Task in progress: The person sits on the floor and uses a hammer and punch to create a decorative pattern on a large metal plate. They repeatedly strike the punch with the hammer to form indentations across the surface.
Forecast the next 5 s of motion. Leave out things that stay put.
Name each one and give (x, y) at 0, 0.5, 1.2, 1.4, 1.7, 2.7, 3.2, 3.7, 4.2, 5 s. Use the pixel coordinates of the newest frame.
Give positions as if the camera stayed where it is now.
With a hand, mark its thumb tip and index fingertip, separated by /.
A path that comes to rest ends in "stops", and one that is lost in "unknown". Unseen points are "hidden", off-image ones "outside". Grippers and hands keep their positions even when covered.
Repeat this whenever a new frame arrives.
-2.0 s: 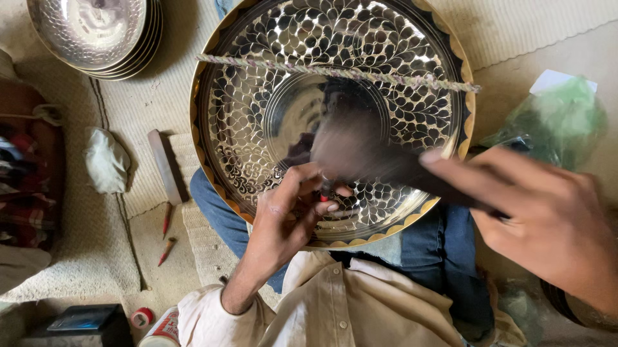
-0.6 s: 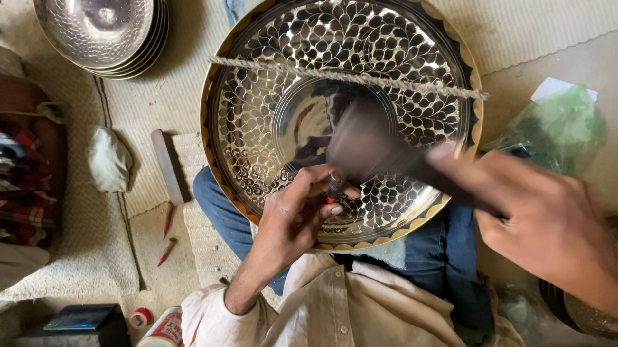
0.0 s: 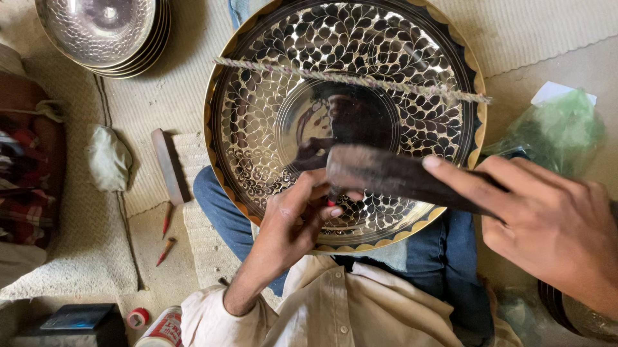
dark wooden mallet: (410, 179) (435, 140) (519, 109) (442, 145) (409, 181) (419, 175) (416, 176) (416, 178) (532, 144) (423, 191)
left hand: (329, 209)/(341, 175) (333, 203)/(332, 174) (332, 207)/(329, 174) (330, 207)/(330, 172) (333, 207)/(333, 172) (325, 212)/(336, 170) (325, 215)/(340, 174) (327, 208)/(335, 170) (327, 215)/(340, 180) (333, 216)/(348, 179)
right hand: (487, 207)/(450, 154) (468, 190)/(455, 131) (480, 202)/(507, 121) (481, 209)/(461, 144) (475, 217)/(448, 152) (497, 213)/(445, 155) (483, 211)/(454, 149) (481, 213)/(451, 145) (491, 209)/(535, 150) (477, 239)/(455, 169)

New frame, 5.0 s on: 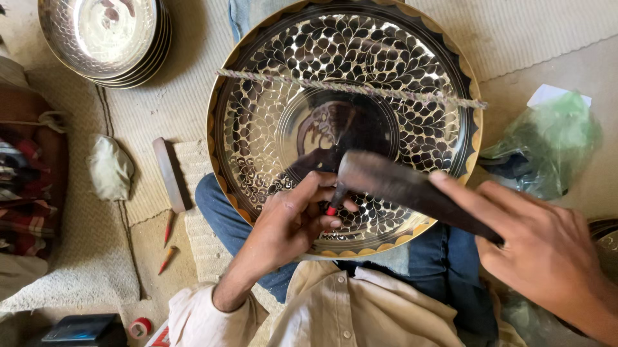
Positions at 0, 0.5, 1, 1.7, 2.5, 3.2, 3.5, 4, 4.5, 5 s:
dark wooden mallet: (420, 193) (441, 172) (424, 187) (421, 190) (547, 233) (449, 219) (499, 218) (452, 213) (502, 213) (489, 223)
metal punch with red band: (337, 200) (340, 197) (340, 198) (339, 196) (383, 214) (384, 218) stops
left hand: (332, 219)/(346, 182) (330, 220)/(346, 180) (333, 219)/(351, 179) (327, 218)/(348, 181) (372, 225)/(407, 203) (351, 216)/(406, 212) (356, 217)/(404, 211) (355, 216)/(404, 215) (363, 222)/(407, 216) (353, 215)/(406, 214)
right hand: (474, 239)/(451, 171) (473, 231)/(452, 162) (484, 229)/(450, 166) (485, 232)/(453, 173) (458, 248)/(495, 242) (462, 254)/(486, 239) (456, 247)/(517, 215) (468, 248)/(497, 218) (474, 246)/(509, 212) (480, 254)/(521, 215)

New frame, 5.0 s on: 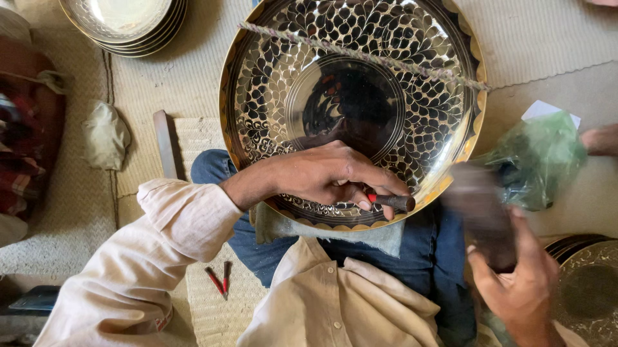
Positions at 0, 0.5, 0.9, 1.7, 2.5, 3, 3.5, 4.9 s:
dark wooden mallet: (485, 217) (477, 210) (492, 216) (482, 196) (496, 194) (462, 198) (475, 201) (538, 250)
metal punch with red band: (390, 200) (391, 180) (394, 196) (395, 183) (396, 185) (396, 188) (392, 188) (383, 201)
left hand: (356, 195)/(412, 192) (358, 187)/(410, 170) (363, 194)/(412, 187) (377, 195)/(414, 171) (382, 196)/(416, 174) (378, 196)/(417, 182) (376, 195)/(417, 180) (355, 204)/(401, 199)
right hand: (473, 250)/(517, 207) (459, 244)/(512, 207) (473, 239)/(521, 226) (479, 234)/(521, 190) (477, 232)/(523, 177) (483, 234)/(499, 190) (458, 235)/(498, 194) (459, 248)/(545, 234)

